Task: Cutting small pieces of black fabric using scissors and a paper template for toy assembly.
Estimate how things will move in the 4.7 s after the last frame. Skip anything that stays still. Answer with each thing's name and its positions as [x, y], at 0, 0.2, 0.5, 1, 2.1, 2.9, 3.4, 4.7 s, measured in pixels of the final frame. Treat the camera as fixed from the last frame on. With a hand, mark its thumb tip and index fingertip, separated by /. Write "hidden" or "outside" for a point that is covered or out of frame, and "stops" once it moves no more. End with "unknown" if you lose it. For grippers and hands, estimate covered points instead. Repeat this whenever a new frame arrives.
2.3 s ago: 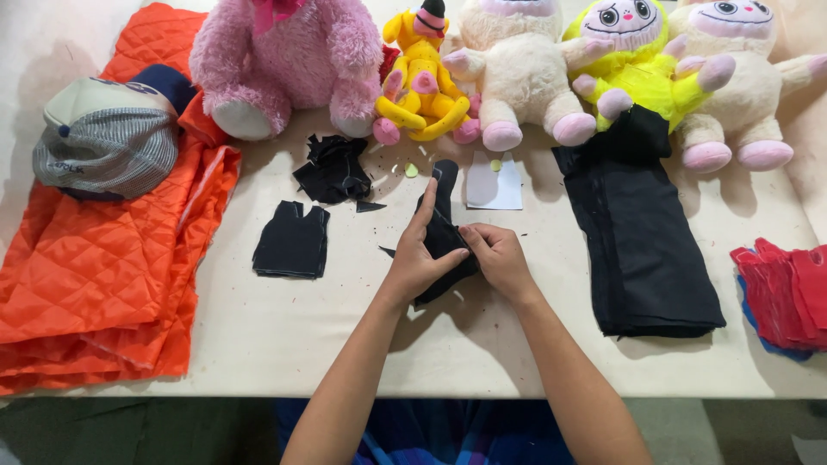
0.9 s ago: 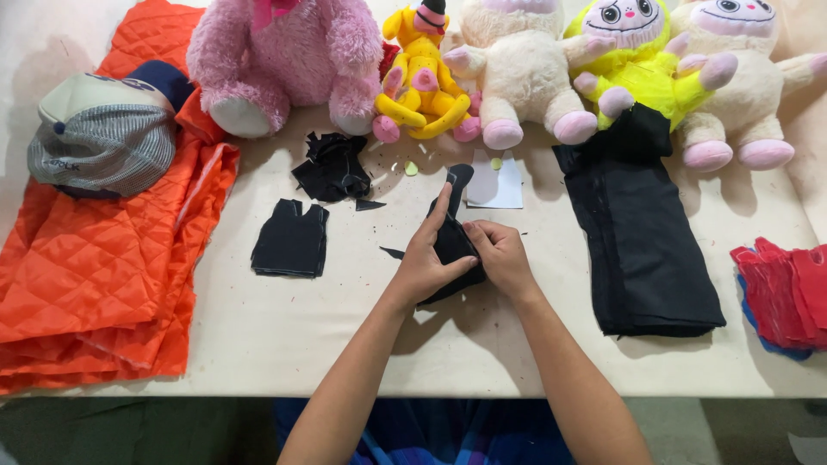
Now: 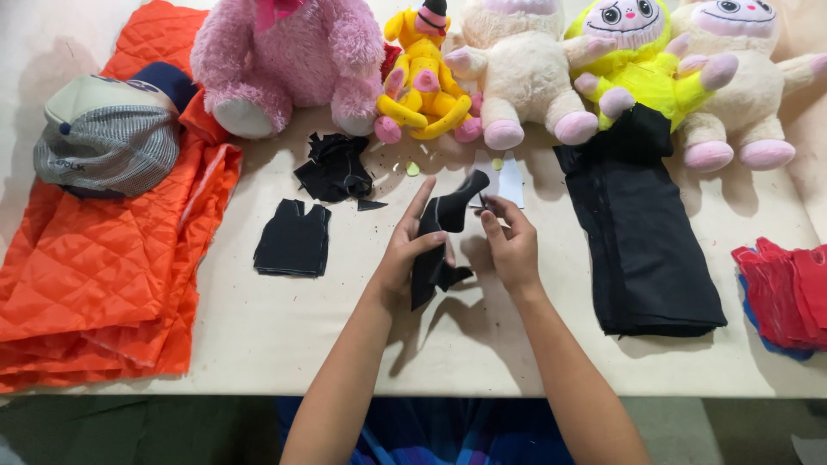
small red-handled thread snips: [486, 208] [501, 213] [512, 213] [516, 210] [464, 227] stops
black fabric piece with chalk outline: [446, 213] [465, 220] [469, 222] [444, 232] [442, 228] [445, 226] stops
left hand: [445, 236]/[430, 177] [446, 238]/[447, 187] [446, 219]/[440, 182] [442, 226]/[444, 197] [455, 238]/[451, 198] [457, 236]/[449, 191] [460, 238]/[449, 190] [471, 247]/[458, 191]
right hand: [487, 210]/[486, 198] [480, 221]/[480, 222] [481, 207]/[484, 210] [504, 208]/[509, 192] [468, 226]/[454, 235] [474, 226]/[455, 222] [470, 230]/[457, 222] [475, 226]/[464, 220]

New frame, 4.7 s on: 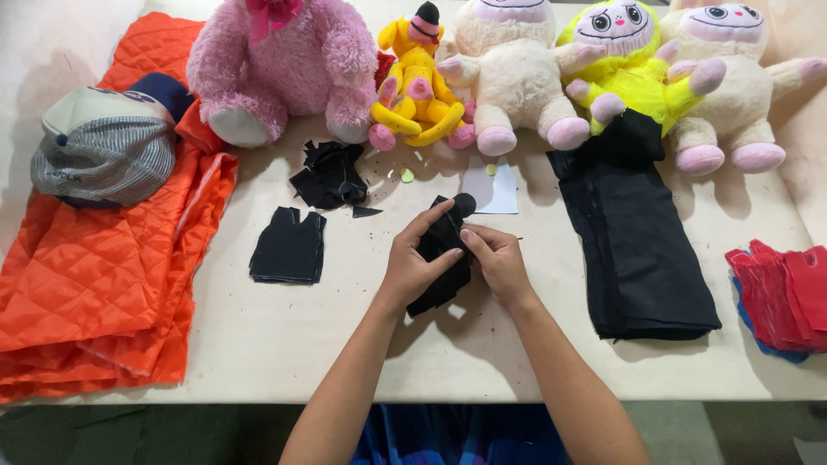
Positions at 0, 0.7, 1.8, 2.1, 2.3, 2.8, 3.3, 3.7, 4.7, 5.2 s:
left hand: [464, 252]/[450, 197] [468, 255]/[449, 194] [471, 263]/[452, 194] [472, 264]/[451, 193] [464, 249]/[446, 191] [451, 242]/[434, 188] [452, 245]/[435, 190] [451, 248]/[434, 190] [456, 253]/[442, 193] [455, 258]/[442, 194]

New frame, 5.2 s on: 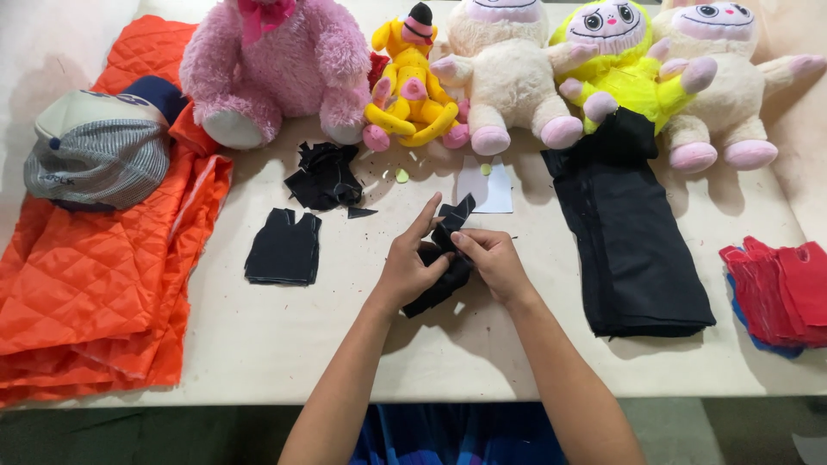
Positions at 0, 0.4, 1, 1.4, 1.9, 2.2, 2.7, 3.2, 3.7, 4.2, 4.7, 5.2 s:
small red-handled thread snips: hidden hidden hidden hidden [467, 205] [465, 190] [485, 190] [483, 190] [479, 189] [492, 189] [482, 196] [484, 191]
black fabric piece with chalk outline: [442, 240] [443, 240] [444, 239] [442, 238] [447, 222] [433, 210] [444, 213] [443, 215] [434, 209] [446, 201] [439, 198] [439, 193]
black fabric offcut: [434, 292] [435, 291] [435, 292] [432, 293] [434, 284] [430, 271] stops
left hand: [449, 257]/[436, 194] [452, 258]/[439, 192] [452, 258]/[436, 193] [445, 247]/[438, 201] [435, 198]/[439, 170] [438, 203]/[430, 170] [428, 193]/[429, 168] [429, 188]/[425, 169] [416, 184]/[429, 186] [413, 220]/[430, 178] [429, 196]/[432, 191] [414, 183]/[424, 175]
right hand: [455, 234]/[445, 236] [457, 234]/[448, 235] [459, 230]/[455, 246] [443, 248]/[453, 244] [439, 209]/[446, 206] [439, 192]/[446, 198] [451, 193]/[458, 189] [455, 193]/[456, 187] [447, 195]/[449, 188] [468, 192]/[467, 180] [458, 212]/[456, 169] [461, 186]/[457, 198]

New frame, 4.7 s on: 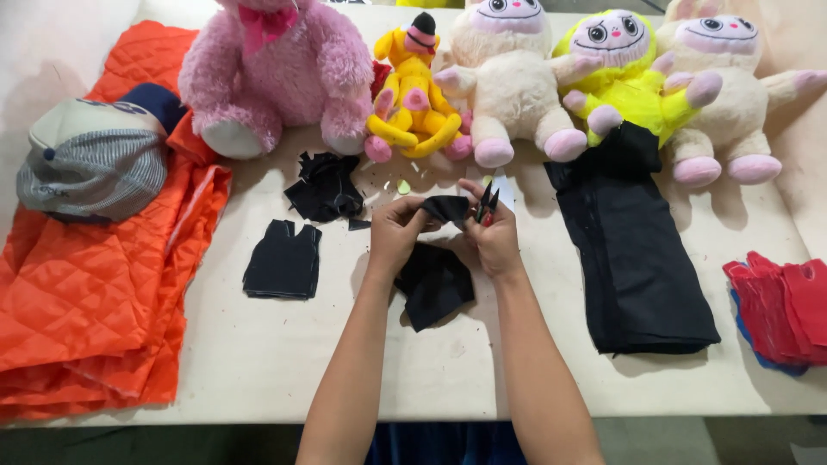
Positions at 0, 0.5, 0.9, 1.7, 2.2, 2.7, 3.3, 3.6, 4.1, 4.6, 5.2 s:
small red-handled thread snips: [487, 208] [489, 203] [490, 199] [481, 208] [476, 209] [484, 204] [485, 204] [490, 202] [486, 206] [511, 203] [487, 211]
black fabric piece with chalk outline: [445, 209] [444, 204] [443, 208] [440, 221] [430, 205] [430, 206] [435, 220] [437, 216] [432, 223] [447, 211] [438, 196]
left hand: [434, 207]/[437, 202] [419, 194]/[429, 186] [436, 206]/[434, 193] [411, 190]/[427, 183] [418, 198]/[421, 186] [415, 200]/[419, 175] [427, 200]/[424, 165] [428, 201]/[424, 166] [434, 202]/[431, 200] [440, 209]/[437, 185] [469, 231]/[448, 173]
right hand: [462, 223]/[462, 180] [466, 198]/[463, 210] [461, 200]/[460, 196] [456, 212]/[449, 213] [454, 218]/[444, 217] [455, 205]/[450, 195] [447, 209]/[456, 206] [440, 217]/[455, 185] [445, 217]/[454, 194] [483, 193]/[484, 191] [468, 199]/[463, 206]

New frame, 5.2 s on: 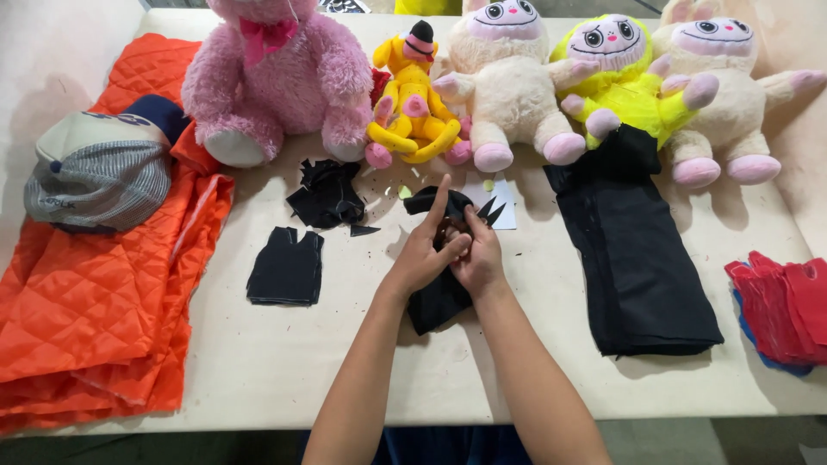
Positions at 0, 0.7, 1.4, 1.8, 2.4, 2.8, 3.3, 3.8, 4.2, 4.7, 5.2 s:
small red-handled thread snips: [486, 217] [462, 213] [433, 224] stops
black fabric piece with chalk outline: [437, 204] [419, 202] [406, 192] stops
left hand: [468, 239]/[446, 181] [423, 203]/[411, 178] [421, 208]/[382, 170] [425, 209]/[388, 166] [422, 210]/[381, 166] [419, 209]/[379, 165] [425, 210]/[385, 163] stops
right hand: [466, 206]/[461, 212] [460, 203]/[447, 205] [440, 215]/[426, 215] stops

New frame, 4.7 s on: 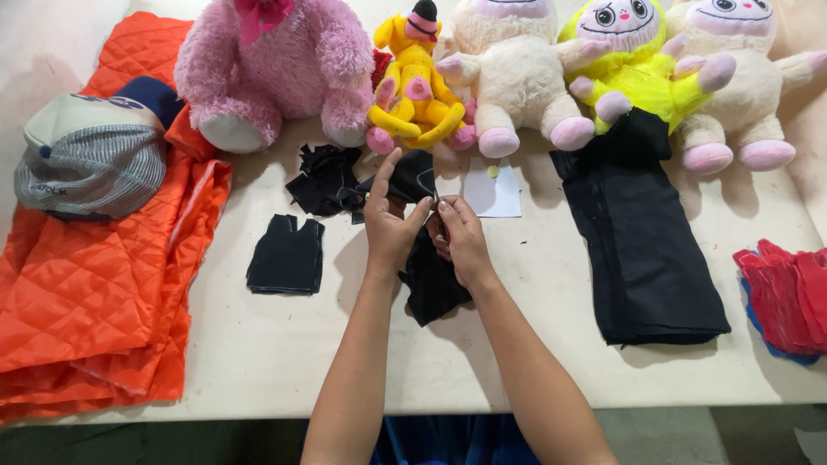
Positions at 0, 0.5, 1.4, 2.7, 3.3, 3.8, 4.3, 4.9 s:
small red-handled thread snips: [438, 212] [441, 210] [436, 215] [480, 202] [463, 219] [437, 211] stops
black fabric piece with chalk outline: [411, 177] [411, 176] [404, 175] [450, 202] [437, 204] [410, 184] [416, 183] [422, 182]
left hand: [431, 200]/[393, 148] [429, 199]/[392, 145] [415, 190]/[381, 141] [430, 196]/[440, 184] [435, 201]/[424, 176] [418, 192]/[396, 162] [424, 192]/[399, 156] [429, 196]/[402, 153]
right hand: [444, 203]/[430, 208] [447, 201]/[433, 207] [437, 207]/[425, 210] [468, 202]/[456, 203] [460, 196]/[443, 213] [445, 205]/[436, 202] [435, 203]/[430, 201] [441, 199]/[434, 201]

